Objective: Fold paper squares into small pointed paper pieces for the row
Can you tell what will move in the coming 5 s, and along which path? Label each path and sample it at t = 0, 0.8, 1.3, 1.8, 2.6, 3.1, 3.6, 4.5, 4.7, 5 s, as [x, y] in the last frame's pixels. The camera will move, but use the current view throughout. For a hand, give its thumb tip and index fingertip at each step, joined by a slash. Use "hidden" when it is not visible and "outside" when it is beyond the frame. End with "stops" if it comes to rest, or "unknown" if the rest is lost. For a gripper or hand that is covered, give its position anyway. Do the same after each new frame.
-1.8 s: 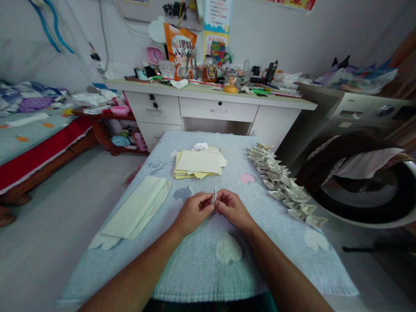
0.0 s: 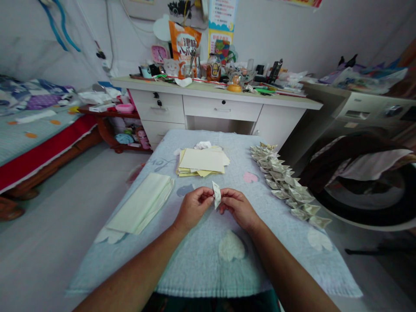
small folded paper boat: [217, 195] [220, 197] [218, 196] [219, 201] [217, 204] [214, 202] [216, 203] [214, 200] [215, 198] [216, 201]
right hand: [221, 200]/[217, 197] [226, 202]/[220, 199] [224, 201]/[218, 196] [224, 202]/[217, 199] [223, 203]/[217, 203] [223, 200]/[218, 197] [222, 197]/[223, 198] [221, 197]/[222, 198] [222, 201]/[221, 192] [229, 203]/[221, 203]

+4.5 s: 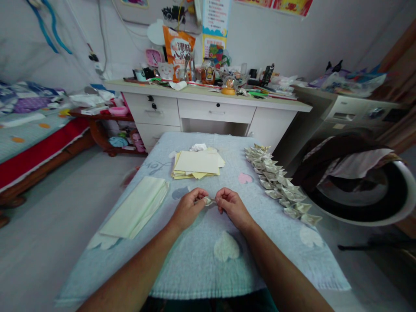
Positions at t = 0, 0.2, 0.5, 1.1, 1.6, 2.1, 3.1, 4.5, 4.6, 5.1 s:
small folded paper boat: [209, 202] [210, 199] [211, 203] [254, 187] [273, 193] hidden hidden hidden hidden hidden
left hand: [208, 200]/[209, 198] [208, 200]/[209, 196] [211, 202]/[212, 199] [213, 205]/[213, 199] [212, 207]/[213, 200] [209, 205]/[211, 203] [190, 186]/[189, 176] [191, 184]/[186, 172] stops
right hand: [215, 199]/[217, 200] [217, 203]/[216, 194] [224, 204]/[216, 204] [264, 192]/[261, 193] [281, 186]/[279, 186] [256, 190]/[254, 191] [203, 179]/[202, 176] [190, 172]/[191, 176] [190, 172]/[191, 176] [192, 170]/[192, 173]

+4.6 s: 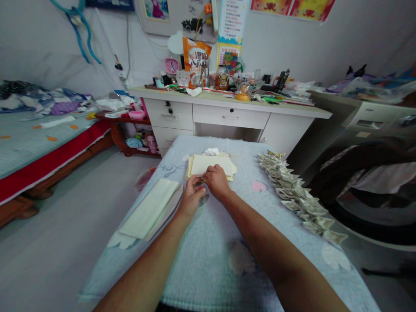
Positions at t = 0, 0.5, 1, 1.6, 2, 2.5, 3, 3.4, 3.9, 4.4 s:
cream paper sheet with handwriting: hidden hidden [208, 165] [215, 179] [227, 203] [227, 204] [226, 206] [226, 206] [229, 207] [230, 208]
left hand: [205, 189]/[198, 176] [206, 189]/[201, 175] [208, 189]/[201, 175] [209, 194]/[197, 173] [215, 203]/[218, 200] [214, 199]/[211, 187] [215, 204]/[216, 200] [217, 203]/[217, 202] [220, 220]/[226, 203] [221, 215]/[221, 197]
right hand: [204, 177]/[204, 180] [206, 174]/[205, 178] [208, 167]/[206, 167] [235, 184]/[233, 185] [239, 209]/[237, 196] [241, 201]/[242, 185] [243, 214]/[236, 195] [241, 218]/[234, 210] [241, 212]/[236, 214] [241, 210]/[240, 196]

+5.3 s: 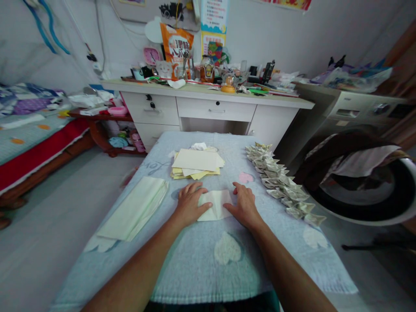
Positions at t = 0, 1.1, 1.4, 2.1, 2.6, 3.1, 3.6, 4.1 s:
left hand: [209, 204]/[208, 193] [212, 200]/[206, 201] [210, 199]/[204, 202] [209, 199]/[203, 203] [209, 199]/[203, 203] [208, 200]/[206, 196] [205, 202]/[205, 197] [207, 204]/[212, 204]
right hand: [226, 204]/[232, 184] [231, 194]/[231, 198] [231, 193]/[232, 198] [232, 192]/[236, 199] [232, 192]/[237, 200] [229, 192]/[231, 199] [227, 195]/[228, 200] [227, 196]/[229, 200]

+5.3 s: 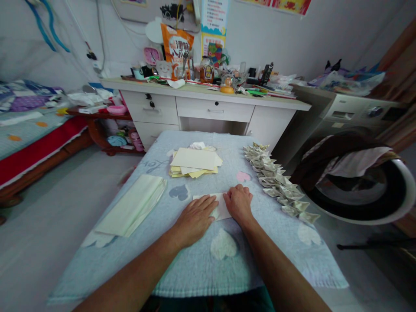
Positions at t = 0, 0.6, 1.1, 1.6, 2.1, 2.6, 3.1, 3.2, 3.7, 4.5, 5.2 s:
cream paper sheet with handwriting: [218, 207] [217, 210] [214, 206] [214, 207] [213, 208] [210, 209] [210, 209] [211, 209] [213, 193] [208, 190] [208, 190]
left hand: [213, 219]/[219, 204] [214, 219]/[220, 202] [205, 220]/[213, 201] [199, 223]/[208, 199] [197, 225]/[208, 198] [198, 226]/[204, 192] [196, 228]/[200, 189] [198, 224]/[200, 186] [206, 200]/[197, 178] [200, 188]/[200, 180] [200, 190]/[198, 180]
right hand: [226, 194]/[229, 196] [222, 203]/[219, 201] [213, 218]/[220, 207] [224, 217]/[231, 193] [238, 213]/[237, 190] [210, 201]/[211, 191] [212, 201]/[214, 195] [215, 200]/[215, 194] [220, 185]/[223, 188] [218, 191]/[220, 178] [217, 194]/[214, 186]

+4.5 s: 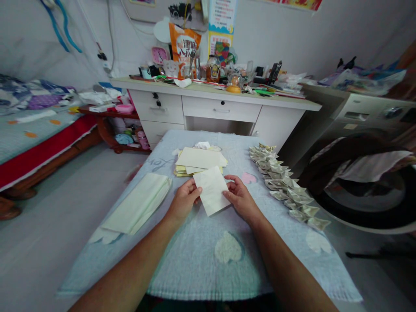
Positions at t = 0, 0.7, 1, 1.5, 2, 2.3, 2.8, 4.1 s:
cream paper sheet with handwriting: [213, 191] [213, 191] [215, 190] [213, 189] [217, 191] [216, 201] [216, 201] [218, 204]
left hand: [205, 188]/[205, 181] [205, 191]/[203, 180] [203, 189]/[202, 181] [205, 192]/[203, 182] [209, 199]/[206, 182] [199, 204]/[208, 194] [205, 215]/[210, 212] [212, 215]/[211, 217]
right hand: [223, 192]/[225, 179] [223, 196]/[219, 187] [223, 194]/[221, 185] [222, 198]/[224, 179] [218, 216]/[211, 207] [221, 224]/[216, 220] [224, 223]/[220, 222] [225, 212]/[229, 216]

